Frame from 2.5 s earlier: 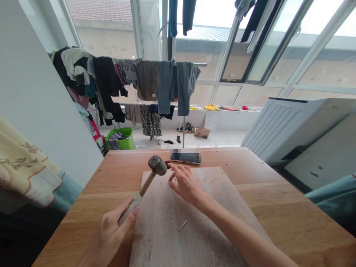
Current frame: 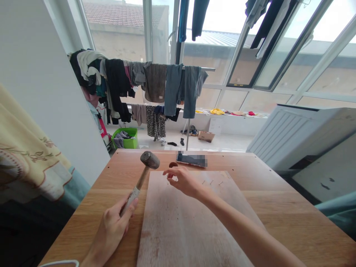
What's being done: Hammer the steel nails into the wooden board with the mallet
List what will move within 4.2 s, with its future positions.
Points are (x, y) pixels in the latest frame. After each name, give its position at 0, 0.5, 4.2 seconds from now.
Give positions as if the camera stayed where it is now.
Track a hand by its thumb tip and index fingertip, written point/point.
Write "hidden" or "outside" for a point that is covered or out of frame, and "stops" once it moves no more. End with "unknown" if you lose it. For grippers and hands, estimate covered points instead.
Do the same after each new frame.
rubber mallet with white handle: (138, 188) (139, 190) (212, 233)
steel nail: (166, 175) (167, 181) (185, 182)
left hand: (137, 202)/(135, 195) (139, 203)/(138, 196) (169, 226)/(170, 216)
right hand: (170, 179)/(164, 177) (169, 184)/(166, 183) (285, 227)/(277, 212)

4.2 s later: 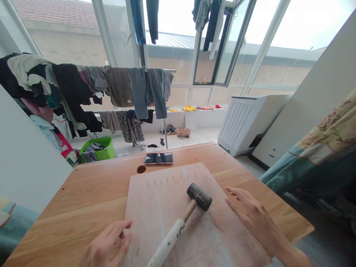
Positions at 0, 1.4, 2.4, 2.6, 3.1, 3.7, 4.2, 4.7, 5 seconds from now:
rubber mallet with white handle: (182, 221) (182, 221) (182, 221) (182, 221) (182, 221) (182, 221) (185, 232) (193, 208) (193, 204)
wooden board: (182, 214) (182, 214) (177, 219) (145, 226) (110, 238) (160, 224) (156, 219) stops
steel nail: hidden hidden (142, 194) (142, 194) (142, 194) (142, 194) (127, 197) (125, 193) (127, 192)
left hand: (129, 233)/(132, 223) (163, 178)/(162, 179) (112, 264)/(117, 235) outside/(64, 249) outside (108, 245)/(113, 237) (127, 196)/(129, 201) (121, 194)/(127, 198) (122, 193)/(128, 198)
right hand: (228, 199)/(224, 189) (170, 176)/(169, 180) (218, 207)/(213, 194) (187, 216)/(184, 198) (152, 232)/(150, 212) (192, 232)/(187, 212) (164, 233)/(170, 240) (180, 216)/(183, 189) (177, 206)/(178, 203)

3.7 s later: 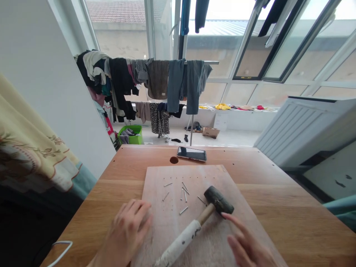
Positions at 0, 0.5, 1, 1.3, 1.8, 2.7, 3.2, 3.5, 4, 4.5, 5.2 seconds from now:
rubber mallet with white handle: (199, 222) (217, 230) (225, 210) (227, 206) (192, 197) (188, 202) (197, 200) stops
steel nail: (168, 185) (164, 180) (162, 176) stops
steel nail: (166, 197) (166, 197) (166, 197) (166, 197) (166, 197) (166, 197) (162, 189) (167, 174) (171, 174) stops
left hand: (150, 215)/(153, 210) (164, 179)/(165, 184) (159, 176)/(162, 181) (159, 176)/(163, 181) (163, 177)/(166, 171) (164, 180)/(161, 177) (161, 191)/(161, 194) (164, 176)/(169, 179) (167, 175)/(171, 180) (169, 175)/(172, 179) (170, 177)/(173, 171)
right hand: (231, 235)/(223, 213) (206, 224)/(207, 233) (218, 214)/(220, 189) (216, 203)/(213, 201) (181, 180)/(178, 179) (179, 190)/(173, 182) (187, 180)/(183, 176) stops

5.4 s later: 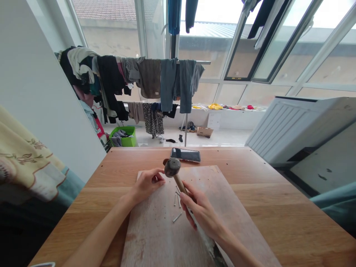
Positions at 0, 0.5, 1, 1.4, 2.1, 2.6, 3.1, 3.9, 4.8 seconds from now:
rubber mallet with white handle: (189, 208) (188, 209) (203, 202) (200, 205) (199, 204) (199, 205) (200, 207) (196, 211) (209, 207)
steel nail: (177, 189) (179, 190) (180, 190) (181, 191) (170, 174) (172, 176) (172, 178) (169, 180) hidden
left hand: (164, 181)/(166, 175) (162, 180)/(163, 179) (175, 195)/(179, 197) (176, 193)/(179, 196) (166, 175)/(168, 182) (167, 176)/(169, 183) (169, 180)/(176, 175) (168, 180)/(172, 176) (172, 190)/(175, 189)
right hand: (179, 192)/(174, 186) (177, 199)/(172, 201) (194, 181)/(189, 175) (192, 182)/(188, 174) (192, 182)/(188, 174) (191, 183)/(187, 175) (189, 187)/(184, 177) (185, 200)/(179, 189) (198, 186)/(194, 179)

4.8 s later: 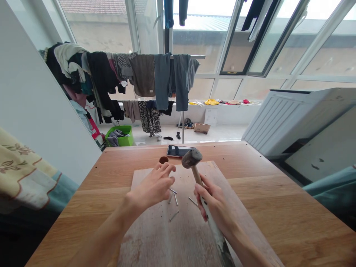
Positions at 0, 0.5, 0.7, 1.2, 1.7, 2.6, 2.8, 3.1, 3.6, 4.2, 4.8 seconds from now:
rubber mallet with white handle: (205, 204) (205, 204) (205, 205) (204, 206) (204, 206) (204, 206) (202, 205) (199, 206) (198, 208) (208, 203) (215, 193)
steel nail: (173, 191) (169, 178) (175, 173) (177, 172) (178, 173) (173, 175) (173, 176) (173, 176) (173, 177) hidden hidden
steel nail: (176, 200) (176, 200) (176, 200) (176, 200) (176, 200) (176, 200) (176, 200) (176, 200) (176, 200) (179, 197) (182, 173)
left hand: (168, 189)/(171, 187) (168, 177)/(169, 181) (173, 174)/(175, 178) (170, 173)/(175, 178) (169, 174)/(176, 178) (172, 176)/(178, 171) (171, 176)/(179, 166) (171, 177)/(177, 162) (173, 178)/(178, 163) (176, 195)/(179, 197) (180, 174)/(185, 174)
right hand: (194, 183)/(190, 176) (194, 183)/(189, 180) (194, 182)/(189, 179) (193, 183)/(189, 177) (193, 183)/(188, 177) (193, 184)/(188, 176) (192, 187)/(186, 178) (190, 192)/(182, 183) (189, 194)/(181, 186) (199, 181)/(193, 179) (207, 176)/(197, 169)

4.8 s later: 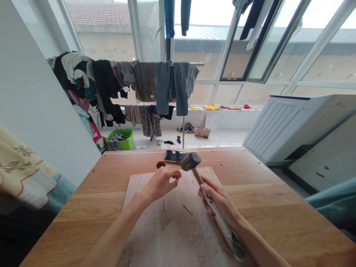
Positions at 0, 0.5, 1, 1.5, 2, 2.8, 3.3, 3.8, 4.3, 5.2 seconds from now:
rubber mallet with white handle: (210, 200) (211, 202) (215, 208) (211, 209) (215, 205) (220, 201) (224, 204) (222, 211) (220, 213) (227, 205)
steel nail: (165, 203) (165, 203) (165, 203) (165, 203) (168, 202) (183, 179) (184, 180) (184, 181) (185, 182) hidden
steel nail: (188, 209) (188, 209) (188, 209) (188, 209) (188, 209) (188, 209) (188, 209) (188, 209) (188, 209) (196, 176)
left hand: (176, 179)/(181, 180) (176, 181)/(179, 182) (175, 181)/(182, 172) (174, 181)/(181, 175) (165, 201)/(173, 202) (183, 179)/(186, 179) (183, 179)/(186, 180) (182, 181)/(189, 174) (182, 182)/(185, 174) (195, 177)/(199, 178)
right hand: (202, 182)/(193, 175) (201, 187)/(193, 180) (203, 191)/(197, 188) (198, 194)/(192, 189) (203, 187)/(198, 180) (209, 181)/(204, 175) (210, 186)/(201, 179) (207, 192)/(198, 184) (204, 194)/(196, 187) (215, 181)/(207, 174)

